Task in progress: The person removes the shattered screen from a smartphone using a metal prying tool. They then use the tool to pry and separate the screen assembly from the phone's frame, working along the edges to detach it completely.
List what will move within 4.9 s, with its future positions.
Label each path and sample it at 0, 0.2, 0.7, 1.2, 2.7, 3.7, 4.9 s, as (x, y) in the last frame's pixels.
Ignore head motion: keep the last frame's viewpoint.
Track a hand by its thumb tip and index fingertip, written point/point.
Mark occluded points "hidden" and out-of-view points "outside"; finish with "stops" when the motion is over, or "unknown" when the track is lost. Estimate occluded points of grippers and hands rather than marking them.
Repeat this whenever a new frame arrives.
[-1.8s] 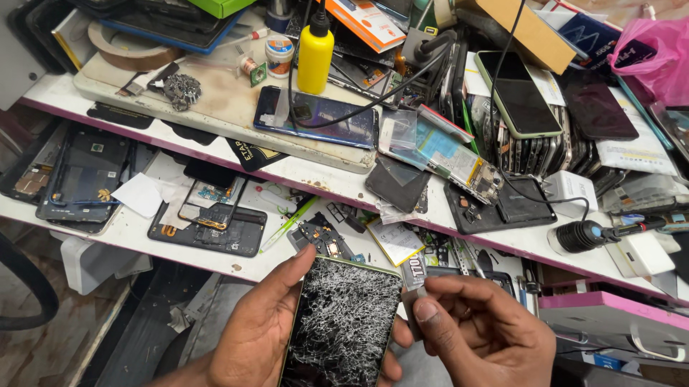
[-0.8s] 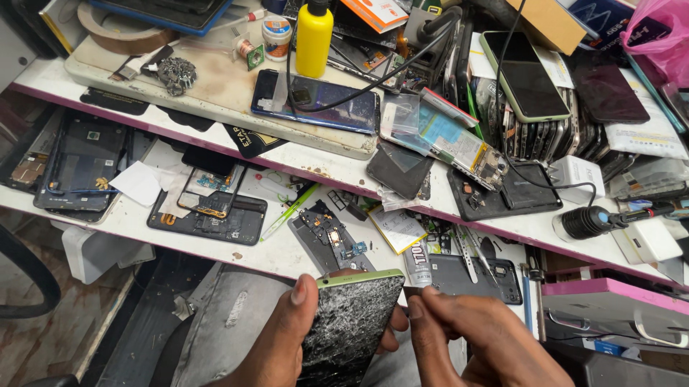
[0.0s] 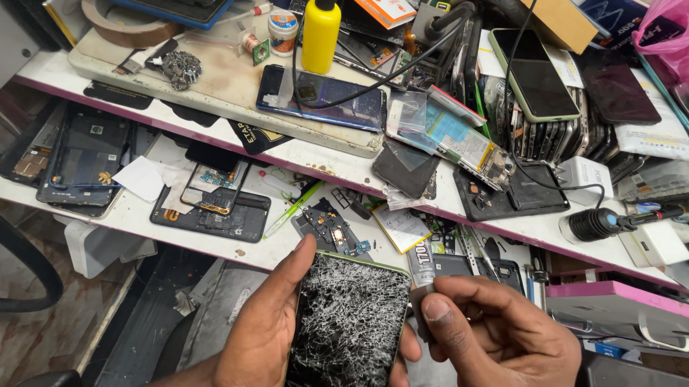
green-edged smartphone body: (348, 326) (349, 326) (360, 337) (353, 335) (348, 321) (345, 318) (344, 302)
shattered phone screen: (349, 325) (351, 325) (360, 342) (353, 335) (347, 325) (343, 323) (345, 304)
small metal prying blade: (420, 312) (423, 318) (426, 308) (425, 316) (421, 313) (416, 315) (406, 293)
left hand: (309, 239)/(408, 292) (311, 235)/(410, 305) (299, 300)/(412, 285) (306, 262)/(411, 287) (317, 245)/(407, 280) (318, 242)/(406, 275) (330, 241)/(393, 269)
right hand: (442, 306)/(447, 291) (440, 307)/(450, 293) (431, 320)/(452, 321) (442, 306)/(445, 292) (438, 319)/(445, 304) (430, 315)/(435, 304) (419, 293)/(412, 275)

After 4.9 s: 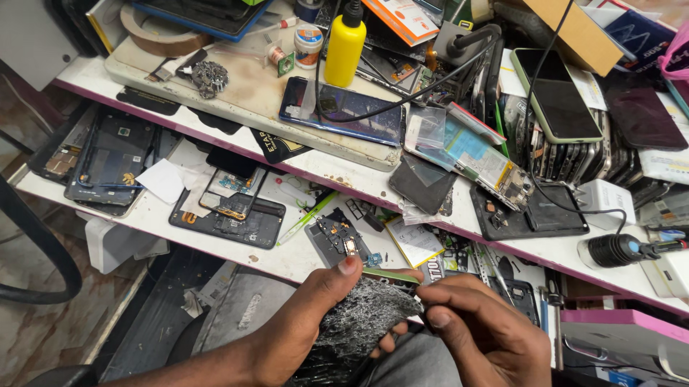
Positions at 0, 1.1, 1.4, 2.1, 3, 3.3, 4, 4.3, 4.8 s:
green-edged smartphone body: (361, 315) (363, 308) (362, 314) (360, 320) (360, 306) (354, 296) (357, 278) stops
shattered phone screen: (361, 317) (362, 313) (361, 317) (357, 324) (356, 313) (351, 301) (347, 300) (345, 306) (343, 308)
left hand: (349, 253)/(410, 285) (365, 253)/(410, 295) (365, 263)/(415, 285) (364, 249)/(398, 296) (365, 238)/(399, 280) (360, 226)/(395, 268) (363, 219)/(405, 265) (362, 219)/(402, 263) (360, 225)/(396, 261)
right hand: (434, 310)/(427, 291) (395, 307)/(419, 296) (385, 313)/(412, 282) (392, 295)/(408, 311) (395, 293)/(416, 306) (391, 280)/(414, 290) (395, 292)/(413, 296) (391, 302)/(412, 304) (387, 306)/(412, 307)

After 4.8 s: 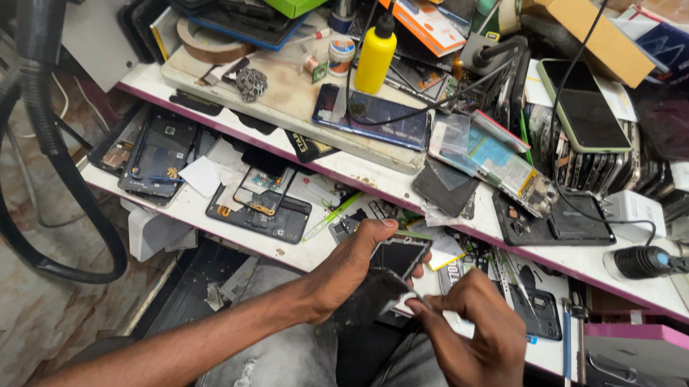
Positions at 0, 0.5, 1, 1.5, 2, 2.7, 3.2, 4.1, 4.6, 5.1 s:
green-edged smartphone body: (383, 274) (397, 271) (361, 245) (351, 254) (362, 249) (358, 380) (366, 360) (372, 349) outside outside
shattered phone screen: (366, 301) (387, 301) (370, 249) (363, 250) (372, 304) (384, 377) (389, 369) (390, 371) outside outside
left hand: (386, 221)/(419, 260) (400, 265)/(423, 252) (354, 213)/(382, 208) (346, 221)/(373, 204) (361, 247)/(380, 236) outside/(368, 328) outside/(376, 321) (356, 372)/(386, 310) outside outside
right hand: (409, 302)/(435, 304) (415, 297)/(427, 274) (443, 284)/(449, 246) (465, 292)/(471, 286) (482, 312)/(462, 335) outside (380, 370)/outside (393, 361)/outside outside outside

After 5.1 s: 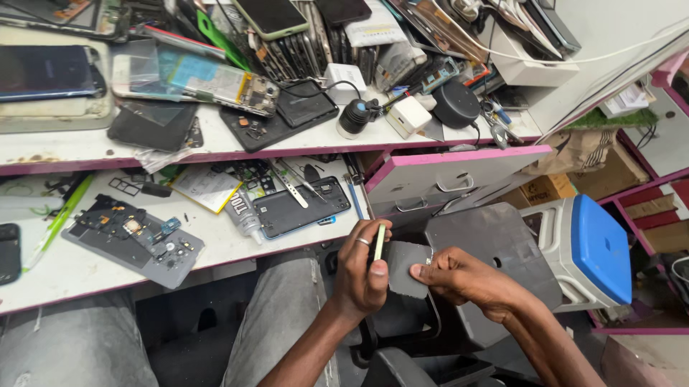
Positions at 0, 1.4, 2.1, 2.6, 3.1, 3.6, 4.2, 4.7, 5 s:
green-edged smartphone body: (379, 249) (391, 259) (397, 264) (393, 251) (374, 227) (352, 211) (307, 181) (236, 163) (190, 151)
shattered phone screen: (408, 269) (404, 273) (400, 281) (401, 279) (397, 299) (472, 329) (441, 312) (334, 272) hidden
left hand: (380, 259)/(385, 222) (372, 222)/(404, 220) (399, 212)/(429, 231) (384, 198)/(412, 214) (366, 188)/(387, 193) (311, 172)/(343, 168) (256, 142)/(304, 137) (21, 92)/(88, 70) unknown
right hand: (413, 268)/(455, 287) (444, 232)/(429, 272) (426, 271)/(430, 238) (432, 296)/(428, 286) (430, 329)/(432, 318) (502, 358)/(508, 352) (456, 323)/(445, 322) (350, 268)/(352, 279) (404, 274)/(404, 281)

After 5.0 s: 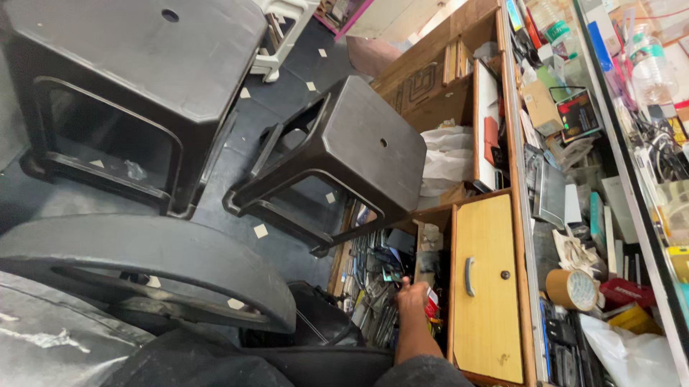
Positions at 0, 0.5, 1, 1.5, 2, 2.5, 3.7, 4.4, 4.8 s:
green-edged smartphone body: (152, 162) (55, 148) (283, 195) (311, 244) (331, 218) (355, 222) (367, 218) (364, 220) (359, 215)
right hand: (393, 258)/(393, 265) (413, 261)/(419, 262) (434, 248)/(437, 242) (376, 230)/(376, 216) (342, 235)/(343, 223) (356, 245)/(354, 232) (368, 249)/(366, 230) (356, 253)/(366, 248) (352, 252)/(362, 241)

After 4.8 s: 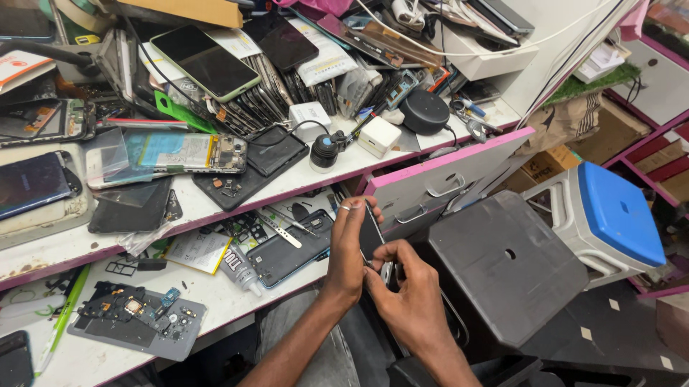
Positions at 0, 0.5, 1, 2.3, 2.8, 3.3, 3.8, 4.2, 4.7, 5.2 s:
green-edged smartphone body: (370, 236) (360, 244) (343, 249) (336, 249) (326, 256) (330, 261) (321, 259) (318, 261) (320, 265) (249, 276)
left hand: (354, 203)/(374, 205) (319, 207)/(356, 214) (272, 199)/(326, 202) (249, 223)/(307, 212) (242, 215)/(309, 205) (239, 209)/(314, 202) (220, 212)/(303, 202) (211, 213)/(298, 202) (230, 196)/(282, 221) (215, 251)/(225, 252)
right hand: (368, 273)/(376, 261) (362, 271)/(362, 261) (406, 252)/(409, 245) (382, 266)/(386, 262) unknown

